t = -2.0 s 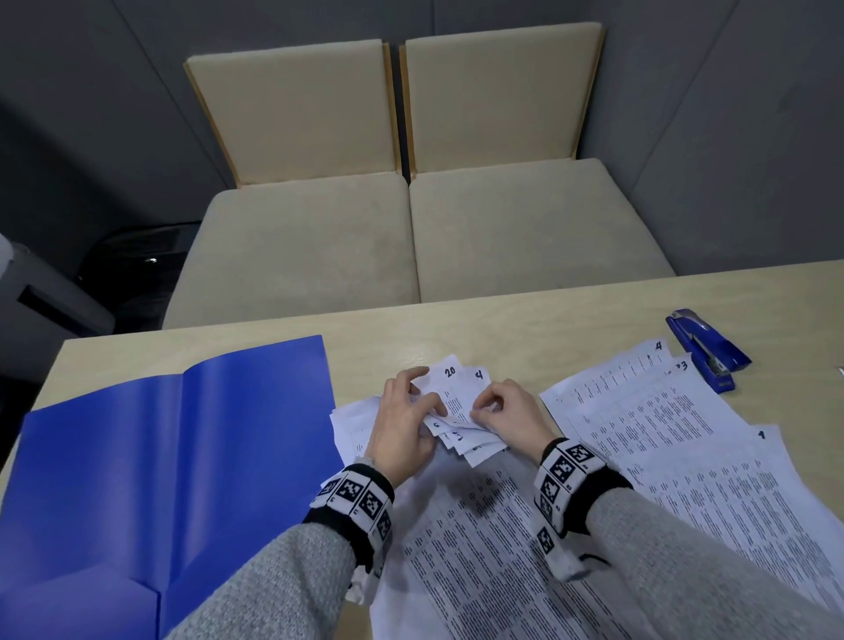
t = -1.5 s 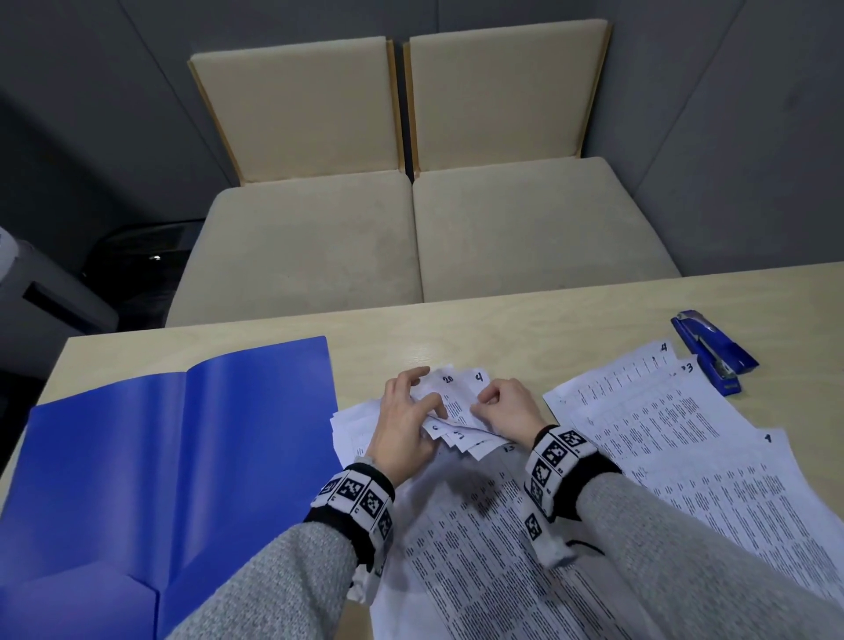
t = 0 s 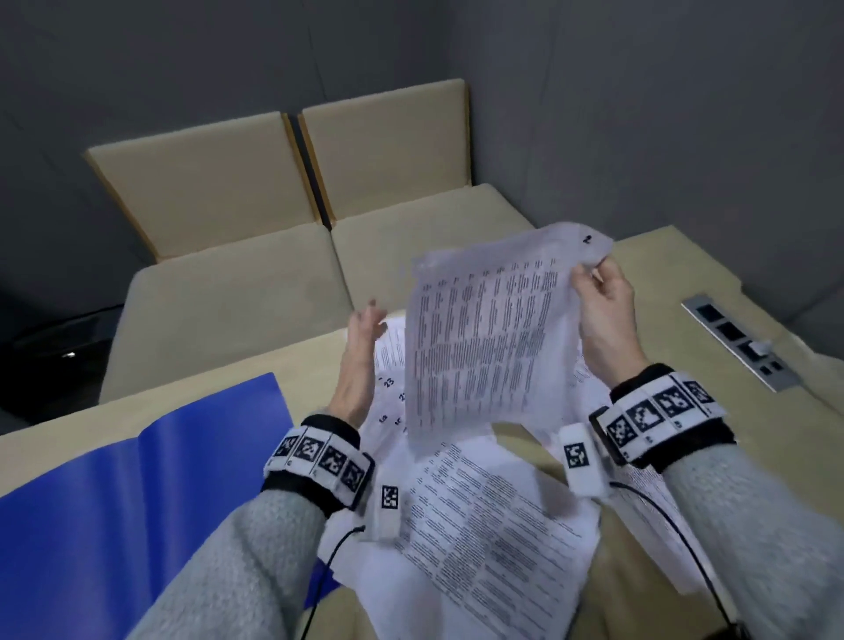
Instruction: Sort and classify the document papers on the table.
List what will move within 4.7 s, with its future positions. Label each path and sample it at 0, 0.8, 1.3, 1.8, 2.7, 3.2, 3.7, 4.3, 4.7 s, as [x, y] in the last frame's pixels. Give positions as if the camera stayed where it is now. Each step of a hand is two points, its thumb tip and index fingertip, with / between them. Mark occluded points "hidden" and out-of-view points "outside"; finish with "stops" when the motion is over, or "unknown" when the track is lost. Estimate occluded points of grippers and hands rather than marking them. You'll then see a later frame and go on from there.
stack of numbered printed sheets: [468, 534] [468, 534] [468, 534] [468, 534] [468, 534] [468, 534] [475, 480] [430, 505] [418, 493]
printed sheet numbered 1: [653, 521] [647, 470] [673, 448] [660, 458] [603, 461] [608, 458] [620, 442] [633, 427] [633, 427]
printed sheet numbered 2: [491, 337] [521, 451] [506, 398] [563, 438] [556, 381] [564, 381] [568, 367] [584, 353] [584, 353]
printed sheet numbered 3: [563, 361] [563, 361] [563, 361] [563, 361] [563, 361] [550, 360] [569, 346] [570, 338] [570, 338]
printed sheet numbered 4: [527, 344] [527, 344] [527, 344] [527, 344] [527, 344] [531, 349] [550, 334] stops
left hand: [373, 309]/[381, 301] [472, 422]/[470, 416] [460, 378]/[457, 377] [532, 419]/[533, 405] [512, 408]/[502, 377] [523, 399]/[505, 372] [390, 396]/[389, 403] [393, 434]/[380, 411] [372, 431]/[376, 412]
right hand: [573, 266]/[574, 273] [631, 388]/[645, 363] [707, 353]/[701, 342] [630, 362]/[627, 361] [614, 370]/[612, 354] [626, 382]/[621, 368] [584, 352]/[582, 326] [419, 423]/[432, 380] [426, 390]/[416, 375]

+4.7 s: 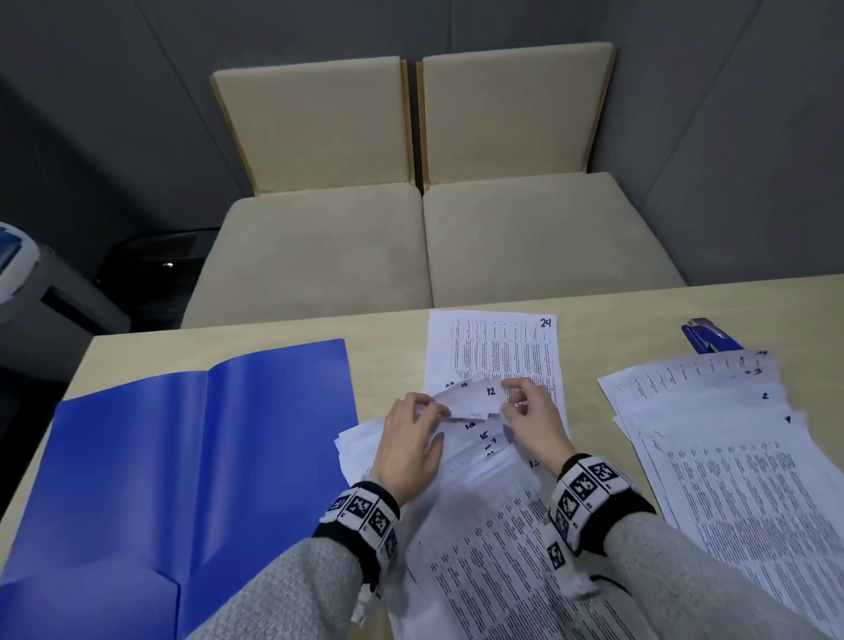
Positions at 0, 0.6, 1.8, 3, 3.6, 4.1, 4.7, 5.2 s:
stack of numbered printed sheets: [481, 534] [486, 539] [491, 545] [493, 548] [487, 539] [492, 532] stops
printed sheet numbered 24: [493, 348] [493, 348] [493, 348] [493, 348] [493, 348] [477, 365] [446, 362] [446, 362]
printed sheet numbered 6: hidden hidden [475, 392] [471, 409] hidden hidden hidden [503, 387]
left hand: [436, 436]/[445, 416] [439, 436]/[445, 423] [438, 447]/[446, 434] [430, 451]/[441, 434] [440, 440]/[445, 411] [454, 418]/[454, 415] [458, 409]/[469, 361] [463, 412]/[464, 357]
right hand: [504, 405]/[497, 385] [503, 411]/[500, 407] [507, 400]/[501, 391] [490, 420]/[493, 413] [463, 425]/[463, 425] [523, 398]/[547, 383] [512, 381]/[505, 377] [516, 371]/[505, 388]

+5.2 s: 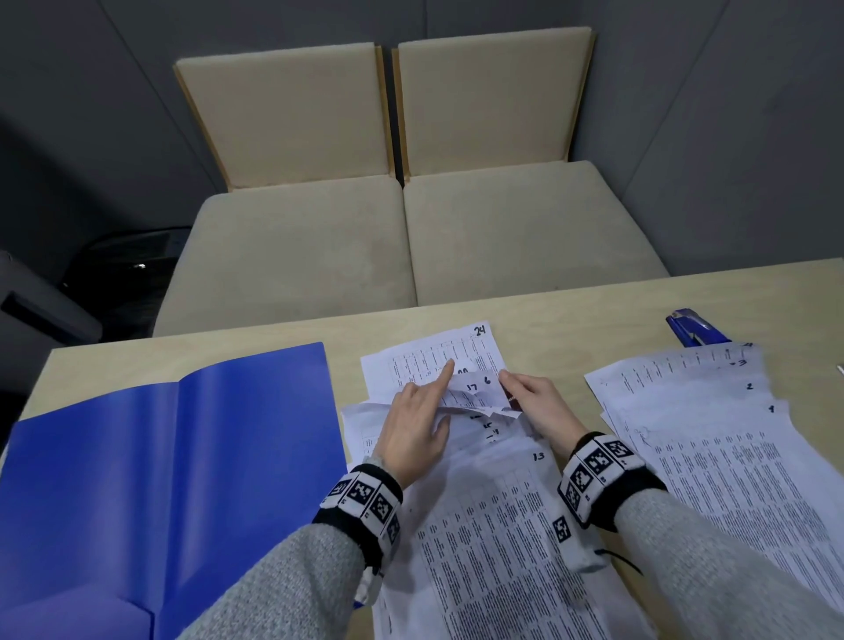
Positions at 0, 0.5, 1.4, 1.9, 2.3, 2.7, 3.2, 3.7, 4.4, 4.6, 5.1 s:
stack of numbered printed sheets: [481, 534] [485, 539] [488, 548] [494, 557] [496, 552] [489, 552] stops
printed sheet numbered 6: [488, 389] [489, 393] [520, 370] [701, 526] [647, 513] [708, 501] stops
left hand: [448, 417]/[447, 360] [447, 424]/[447, 380] [435, 427]/[442, 421] [432, 419]/[440, 410] [433, 423]/[453, 389] [432, 429]/[452, 395] [430, 425]/[444, 402] [432, 429]/[439, 425] [434, 395]/[443, 390] [434, 400]/[441, 394] [430, 417]/[435, 414]
right hand: [501, 371]/[490, 389] [490, 384]/[491, 394] [616, 293]/[614, 301] [727, 388]/[721, 401] [603, 380]/[601, 360] [483, 404]/[474, 390] [489, 390]/[484, 390] [494, 384]/[498, 398] [505, 401]/[503, 402] [508, 376]/[496, 398] [512, 370]/[493, 395]

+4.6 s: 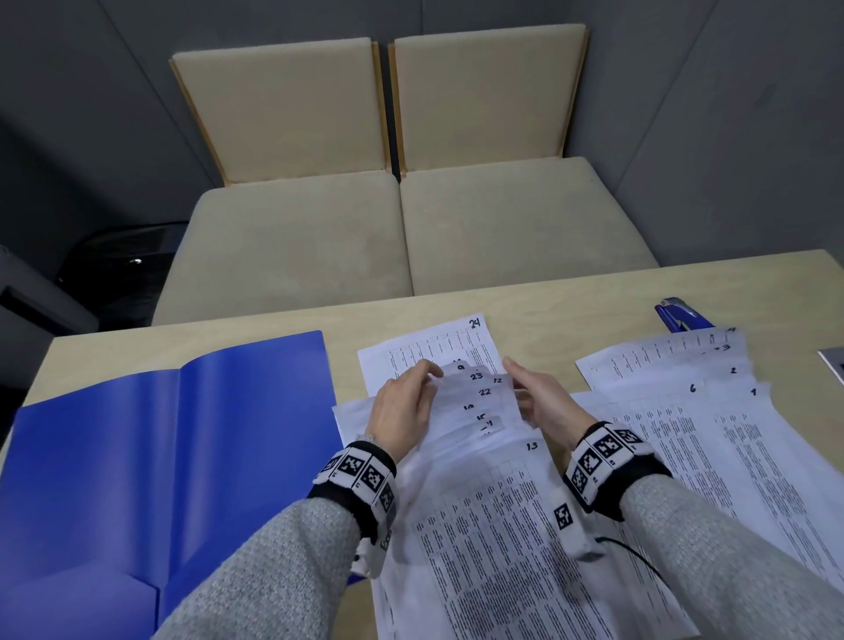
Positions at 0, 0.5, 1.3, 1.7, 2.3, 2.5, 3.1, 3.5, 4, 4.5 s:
stack of numbered printed sheets: [481, 528] [482, 531] [482, 531] [481, 534] [484, 539] [483, 539] [486, 543] [486, 549] stops
left hand: [430, 383]/[437, 378] [427, 400]/[431, 397] [437, 399]/[430, 374] [449, 409]/[441, 401] [439, 411]/[449, 406] [438, 407]/[441, 405] [446, 411]/[444, 413] [463, 419]/[454, 426] [458, 424]/[452, 425] [474, 455]/[457, 445]
right hand: [501, 360]/[490, 381] [506, 354]/[487, 379] [493, 373]/[496, 389] [499, 376]/[495, 389] [500, 392]/[508, 374] [505, 415]/[503, 409] [502, 456]/[513, 455] [510, 445]/[514, 447] [514, 450]/[517, 447] [524, 434]/[521, 455]

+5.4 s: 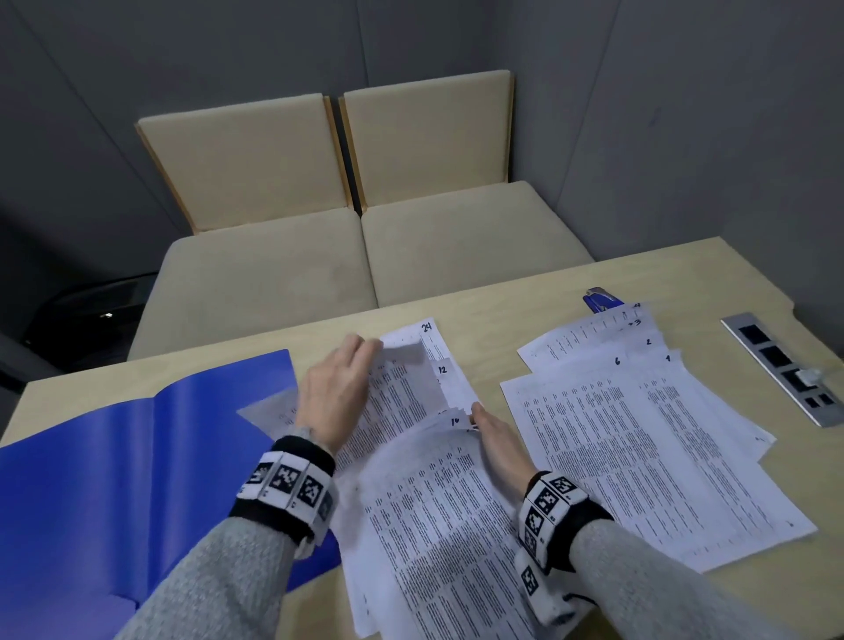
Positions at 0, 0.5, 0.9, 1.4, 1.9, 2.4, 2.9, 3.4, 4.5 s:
stack of numbered printed sheets: [435, 521] [463, 562] [444, 512] [441, 503] [426, 500] [426, 499] [427, 501] [426, 505] [438, 526]
printed sheet numbered 5: [380, 402] [477, 388] [611, 488] [648, 455] [646, 475] stops
left hand: [353, 377]/[372, 349] [478, 259]/[487, 251] [384, 378]/[392, 372] [388, 407]/[386, 387] [388, 425]/[390, 417] [392, 421]/[391, 418] [387, 415]/[395, 389] [387, 414]/[389, 400] [405, 420]/[401, 414]
right hand: [471, 401]/[463, 407] [529, 334]/[535, 304] [664, 451]/[654, 445] [517, 402]/[507, 388] [451, 387]/[454, 391] [461, 387]/[453, 375] [451, 392]/[446, 388] [455, 387]/[445, 375] [463, 435]/[458, 431]

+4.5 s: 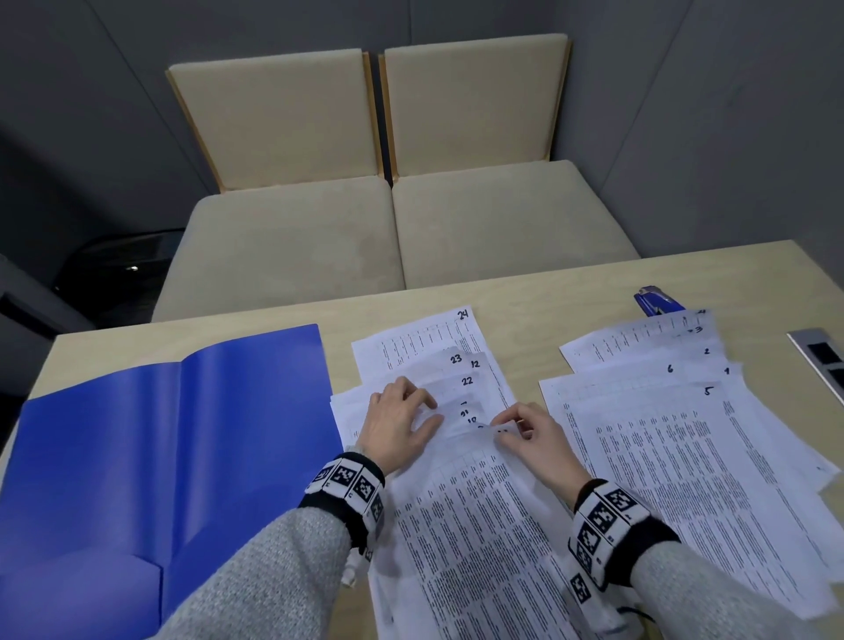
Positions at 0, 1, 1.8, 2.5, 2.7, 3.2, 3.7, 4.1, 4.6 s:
stack of numbered printed sheets: [468, 528] [467, 540] [464, 543] [452, 532] [449, 530] [457, 529] stops
printed sheet numbered 8: hidden [473, 439] [453, 427] [256, 516] [237, 484] stops
printed sheet numbered 7: hidden hidden hidden hidden hidden hidden [456, 401] [404, 371] [255, 483]
left hand: [439, 413]/[434, 405] [452, 445]/[444, 428] [432, 411]/[432, 411] [226, 393]/[233, 397] [321, 385]/[326, 366] [439, 404]/[438, 402] [444, 401]/[438, 397] [377, 334]/[399, 311] [210, 370]/[214, 365]
right hand: [499, 434]/[495, 430] [510, 453]/[508, 466] [519, 413]/[504, 419] [496, 405]/[486, 411] [483, 404]/[475, 408] [485, 434]/[479, 433] [483, 433]/[481, 434] [493, 430]/[488, 430] [491, 424]/[484, 425]

